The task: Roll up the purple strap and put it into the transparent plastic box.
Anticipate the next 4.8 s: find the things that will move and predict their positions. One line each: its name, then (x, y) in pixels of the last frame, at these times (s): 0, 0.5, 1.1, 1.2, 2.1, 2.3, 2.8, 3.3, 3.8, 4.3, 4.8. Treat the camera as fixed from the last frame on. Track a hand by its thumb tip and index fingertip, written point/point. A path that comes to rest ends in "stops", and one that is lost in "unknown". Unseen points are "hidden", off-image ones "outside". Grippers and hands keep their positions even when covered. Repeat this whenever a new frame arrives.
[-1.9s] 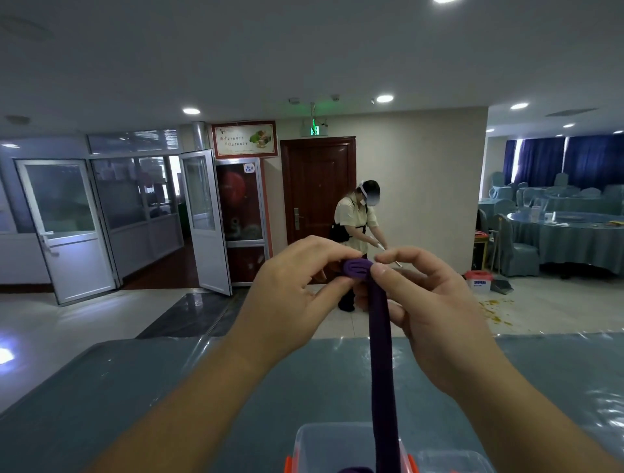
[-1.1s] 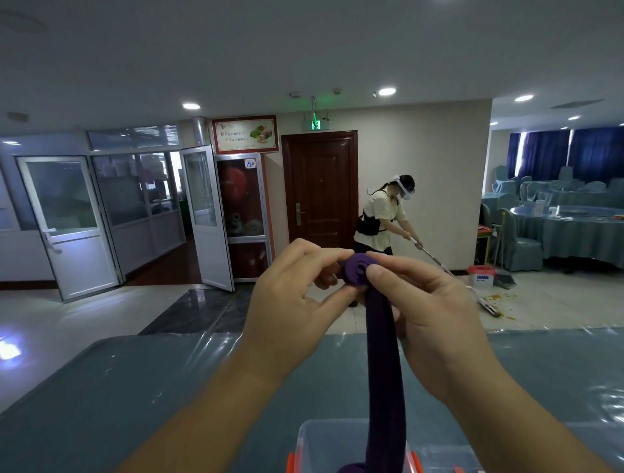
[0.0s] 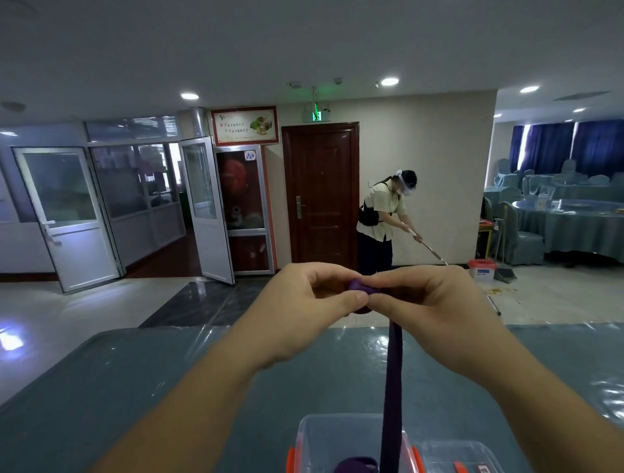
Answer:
purple strap: (362, 292) (359, 286) (360, 284) (360, 279) (358, 267) (361, 280) (354, 279) (354, 267) (360, 258) (356, 255) (349, 268)
left hand: (361, 292)/(369, 275) (356, 290)/(361, 276) (357, 288)/(364, 268) (351, 278)/(358, 262) (352, 268)/(358, 256) (355, 285)/(360, 264) (345, 277)/(349, 263) (343, 271)/(349, 251) (349, 264)/(347, 246) (348, 264)/(344, 240) (350, 267)/(350, 246)
right hand: (368, 299)/(354, 279) (368, 294)/(356, 274) (365, 292)/(369, 273) (369, 285)/(373, 267) (373, 271)/(368, 244) (371, 281)/(361, 257) (365, 282)/(357, 258) (371, 267)/(367, 244) (386, 265)/(377, 234) (376, 262)/(373, 232) (366, 269)/(359, 239)

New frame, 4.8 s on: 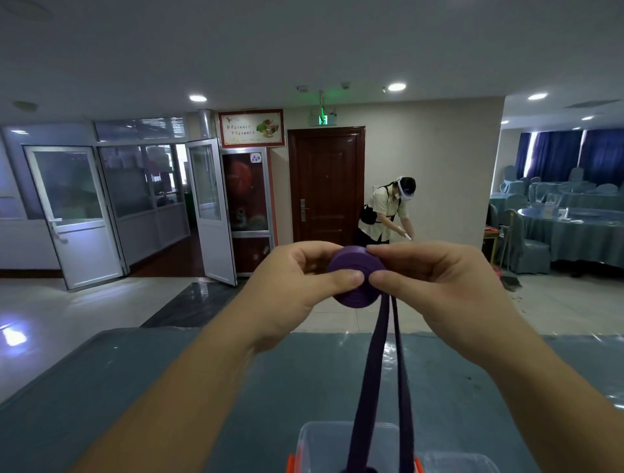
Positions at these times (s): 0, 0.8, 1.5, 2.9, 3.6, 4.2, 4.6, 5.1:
purple strap: (357, 276) (359, 260) (353, 273) (354, 277) (350, 269) (352, 254) (349, 266) (351, 293)
left hand: (358, 276)/(358, 254) (352, 269)/(349, 240) (359, 277)/(357, 252) (353, 283)/(352, 249) (352, 274)/(346, 240) (346, 270)/(341, 243) (356, 279)/(346, 244) (353, 304)/(355, 265)
right hand: (374, 278)/(368, 247) (384, 262)/(378, 232) (376, 270)/(372, 243) (379, 272)/(372, 241) (381, 265)/(375, 236) (397, 263)/(388, 233) (389, 262)/(381, 237) (377, 282)/(371, 256)

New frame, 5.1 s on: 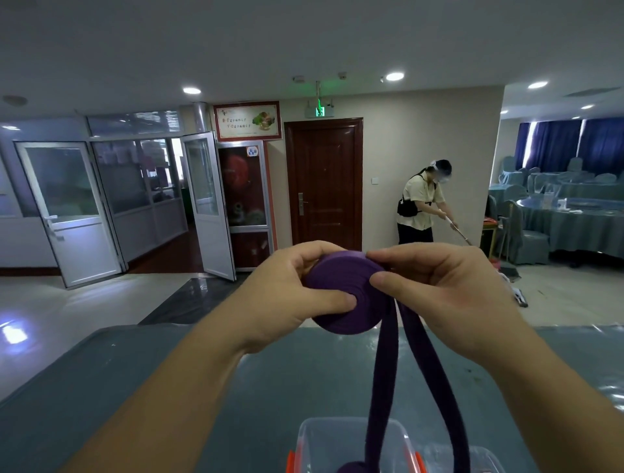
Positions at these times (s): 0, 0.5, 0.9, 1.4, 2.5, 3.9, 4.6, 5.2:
purple strap: (348, 292) (351, 271) (356, 280) (358, 289) (357, 298) (312, 282) (353, 318) (355, 314)
left hand: (351, 303)/(353, 261) (345, 279)/(337, 244) (353, 293)/(344, 258) (353, 294)/(349, 256) (357, 301)/(357, 251) (317, 281)/(309, 240) (352, 317)/(362, 272) (350, 318)/(351, 288)
right hand: (376, 280)/(370, 253) (395, 268)/(386, 238) (392, 269)/(385, 241) (398, 277)/(385, 249) (393, 287)/(386, 259) (443, 307)/(426, 304) (374, 292)/(369, 273) (386, 296)/(377, 272)

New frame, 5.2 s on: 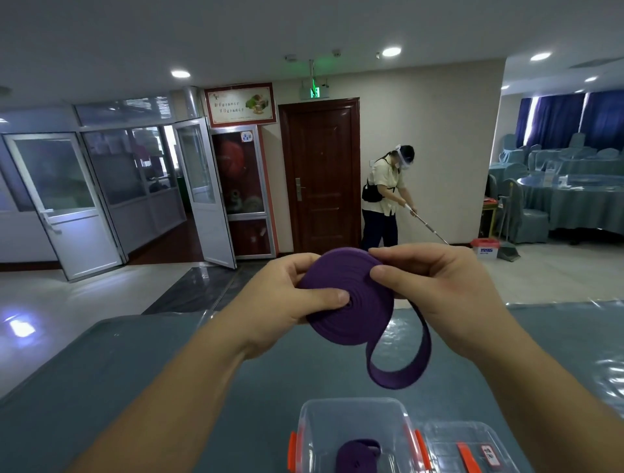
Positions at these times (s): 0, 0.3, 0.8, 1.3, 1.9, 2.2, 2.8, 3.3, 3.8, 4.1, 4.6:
purple strap: (348, 296) (342, 284) (342, 291) (347, 282) (354, 299) (348, 283) (368, 303) (390, 350) (374, 418) (364, 425) (360, 457)
left hand: (344, 301)/(344, 270) (338, 287)/(334, 259) (342, 300)/(332, 261) (337, 289)/(331, 265) (353, 305)/(341, 269) (343, 290)/(336, 263) (362, 303)/(354, 286) (387, 350)/(378, 338) (363, 414)/(362, 409) (355, 422)/(348, 414) (350, 453)/(347, 455)
right hand: (380, 276)/(370, 252) (384, 273)/(373, 243) (393, 273)/(378, 255) (404, 262)/(389, 252) (404, 287)/(393, 259) (415, 277)/(395, 258) (427, 315)/(421, 298) (422, 368)/(427, 340) (403, 425)/(397, 402) (390, 431)/(385, 413) (383, 461)/(370, 451)

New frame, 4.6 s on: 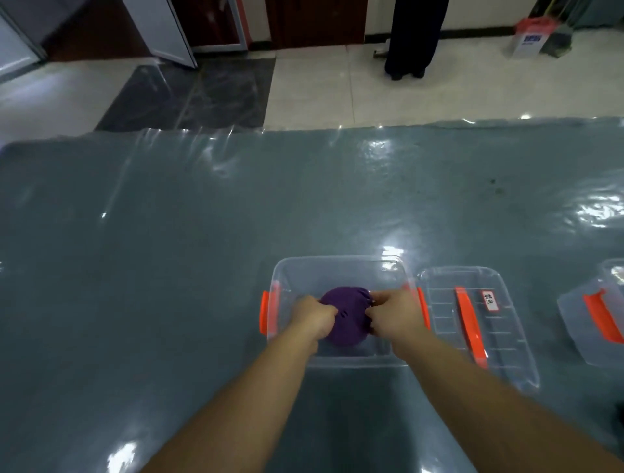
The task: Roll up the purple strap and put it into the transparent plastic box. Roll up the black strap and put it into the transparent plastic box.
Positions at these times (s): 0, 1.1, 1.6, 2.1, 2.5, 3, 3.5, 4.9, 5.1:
left hand: (334, 310)/(330, 310) (325, 304)/(325, 307) (349, 321)/(350, 313) (469, 455)/(471, 423) outside outside outside outside outside
right hand: (372, 321)/(358, 311) (367, 303)/(369, 297) (376, 327)/(367, 314) outside outside outside outside outside outside

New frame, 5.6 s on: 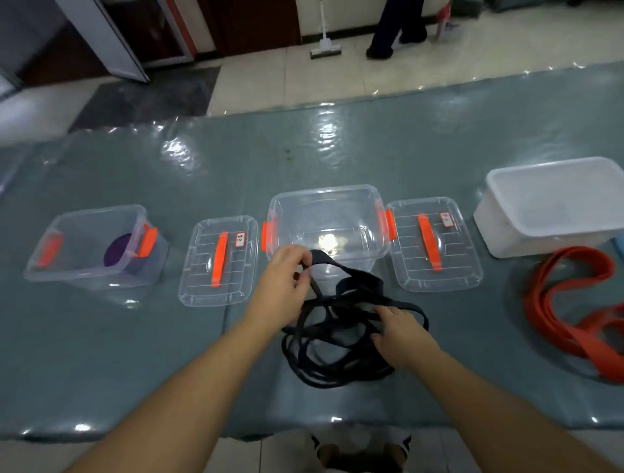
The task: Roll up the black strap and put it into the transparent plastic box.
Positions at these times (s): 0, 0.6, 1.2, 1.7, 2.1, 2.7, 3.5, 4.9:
black strap: (341, 327) (364, 307) outside outside outside outside outside outside
left hand: (306, 270)/(313, 271) (338, 102)/(366, 70) unknown
right hand: (374, 332)/(375, 310) (405, 200)/(393, 194) outside unknown

